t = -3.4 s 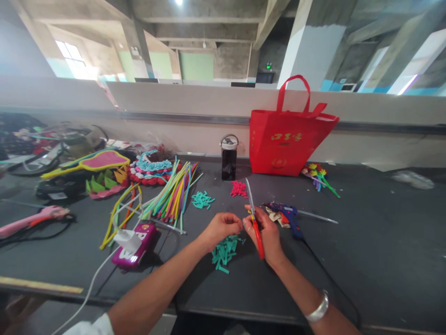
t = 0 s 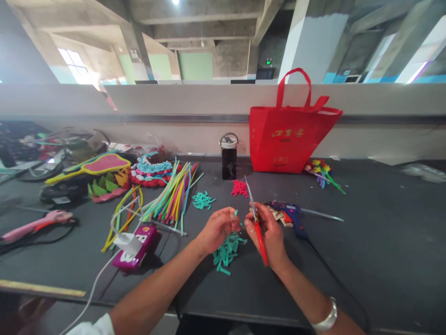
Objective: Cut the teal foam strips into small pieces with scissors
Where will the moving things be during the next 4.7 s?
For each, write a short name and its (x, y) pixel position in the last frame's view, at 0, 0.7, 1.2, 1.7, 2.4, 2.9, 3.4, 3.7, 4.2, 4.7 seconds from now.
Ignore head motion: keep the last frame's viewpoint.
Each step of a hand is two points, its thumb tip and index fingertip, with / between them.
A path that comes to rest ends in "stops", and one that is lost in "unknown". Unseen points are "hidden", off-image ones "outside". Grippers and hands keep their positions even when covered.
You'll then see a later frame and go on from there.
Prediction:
small teal strip piece: (236, 213) (237, 218) (205, 195) hidden hidden hidden hidden hidden hidden hidden
left hand: (236, 217)/(236, 220) (236, 222)/(236, 222) (203, 196)/(202, 198) (207, 181)/(209, 180) (220, 184)/(221, 183) (231, 237)/(238, 236) (213, 203)/(218, 200) (226, 221)/(225, 222) (233, 233)/(236, 234) (241, 225)/(240, 227)

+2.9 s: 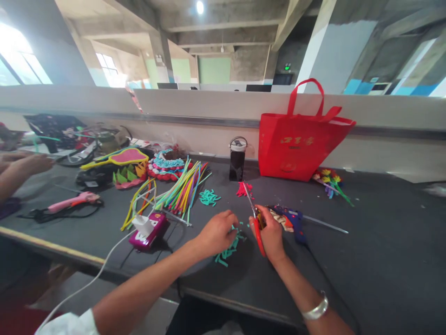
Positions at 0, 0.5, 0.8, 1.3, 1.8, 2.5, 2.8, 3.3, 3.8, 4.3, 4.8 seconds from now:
red-handled scissors: (255, 217) (255, 216) (255, 216) (257, 216) (254, 218) (259, 216) (258, 215) (247, 220) stops
small teal strip piece: hidden hidden hidden (236, 224) (241, 223) (246, 219) (245, 212) (237, 198) (237, 201) stops
left hand: (232, 231)/(238, 230) (219, 199)/(223, 197) (228, 216)/(228, 217) (234, 228)/(236, 230) (242, 221)/(241, 223) (246, 222)/(245, 221) (244, 215)/(243, 214) (238, 203)/(237, 203) (241, 205)/(239, 206) stops
right hand: (253, 218)/(254, 207) (252, 217)/(254, 207) (253, 217)/(254, 208) (253, 216)/(255, 206) (247, 220)/(248, 207) (251, 216)/(252, 205) (251, 217)/(253, 205) (246, 222)/(246, 207) stops

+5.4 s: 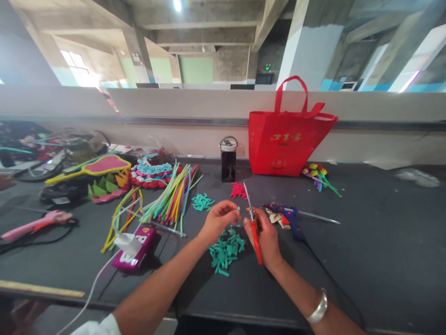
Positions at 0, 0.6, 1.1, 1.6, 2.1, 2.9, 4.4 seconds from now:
red-handled scissors: (253, 221) (258, 219) (258, 220) (249, 223) (244, 224) stops
small teal strip piece: (238, 209) (245, 221) (243, 224) (232, 201) (234, 203) (234, 205) (234, 207)
left hand: (240, 213)/(238, 213) (243, 223)/(244, 224) (242, 225)/(243, 228) (232, 205)/(231, 206) (235, 208)/(233, 209) stops
right hand: (247, 221)/(248, 211) (249, 220)/(250, 208) (249, 222)/(248, 210) (243, 223)/(246, 210) (244, 226)/(243, 212) (244, 227)/(242, 214) (245, 229)/(241, 217)

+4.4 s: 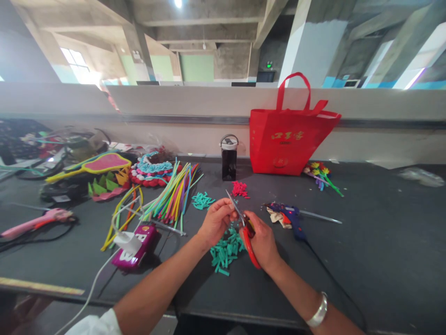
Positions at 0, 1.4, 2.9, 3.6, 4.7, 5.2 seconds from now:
red-handled scissors: (244, 224) (245, 225) (253, 217) (259, 217) (245, 220) (245, 219)
small teal strip piece: (234, 206) (235, 204) (225, 194) (247, 218) (230, 199) (231, 201)
left hand: (235, 206)/(234, 208) (235, 207)/(234, 208) (227, 200)/(224, 195) (246, 222)/(248, 215) (233, 205)/(231, 206) (233, 205)/(231, 206)
right hand: (245, 228)/(241, 216) (244, 227)/(240, 219) (248, 218)/(249, 210) (252, 218)/(254, 206) (248, 224)/(245, 210) (248, 223)/(247, 210)

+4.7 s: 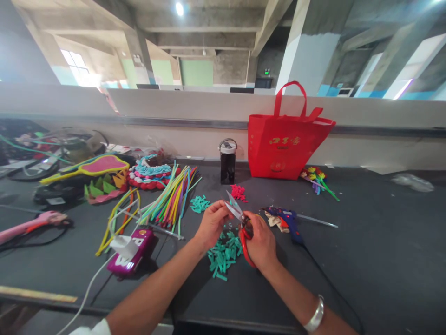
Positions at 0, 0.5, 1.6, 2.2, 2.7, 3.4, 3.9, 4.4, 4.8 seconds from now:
red-handled scissors: (243, 224) (244, 223) (243, 224) (246, 222) (252, 222) (258, 223) (247, 222) stops
small teal strip piece: (229, 203) (230, 204) (230, 205) (228, 203) (240, 221) (243, 226) (232, 203) stops
left hand: (232, 209)/(230, 210) (232, 208)/(230, 209) (235, 211)/(233, 211) (229, 209)/(227, 209) (237, 226)/(240, 227) (241, 229)/(241, 230) (232, 208)/(231, 208) stops

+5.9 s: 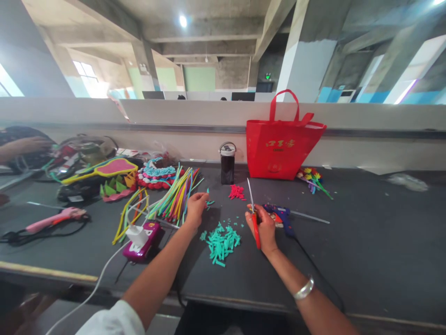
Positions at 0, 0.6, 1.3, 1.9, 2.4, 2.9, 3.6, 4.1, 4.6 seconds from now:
red-handled scissors: (254, 212) (255, 212) (249, 218) (244, 224) (248, 219) (251, 218) (255, 216) (254, 216) (248, 213)
small teal strip piece: hidden hidden (224, 227) (232, 229) (237, 228) (232, 231) (234, 224) (237, 223) (233, 192)
left hand: (211, 194)/(209, 197) (206, 232)/(205, 233) (222, 233)/(222, 234) (229, 233)/(230, 236) (235, 234)/(233, 231) (231, 238)/(230, 242) (235, 228)/(234, 230) (237, 224)/(236, 227) (234, 197)/(234, 197)
right hand: (249, 214)/(250, 207) (250, 214)/(251, 207) (241, 224)/(241, 210) (237, 230)/(236, 216) (241, 225)/(240, 213) (243, 221)/(242, 211) (245, 219)/(243, 209) (246, 219)/(245, 208) (245, 216)/(247, 206)

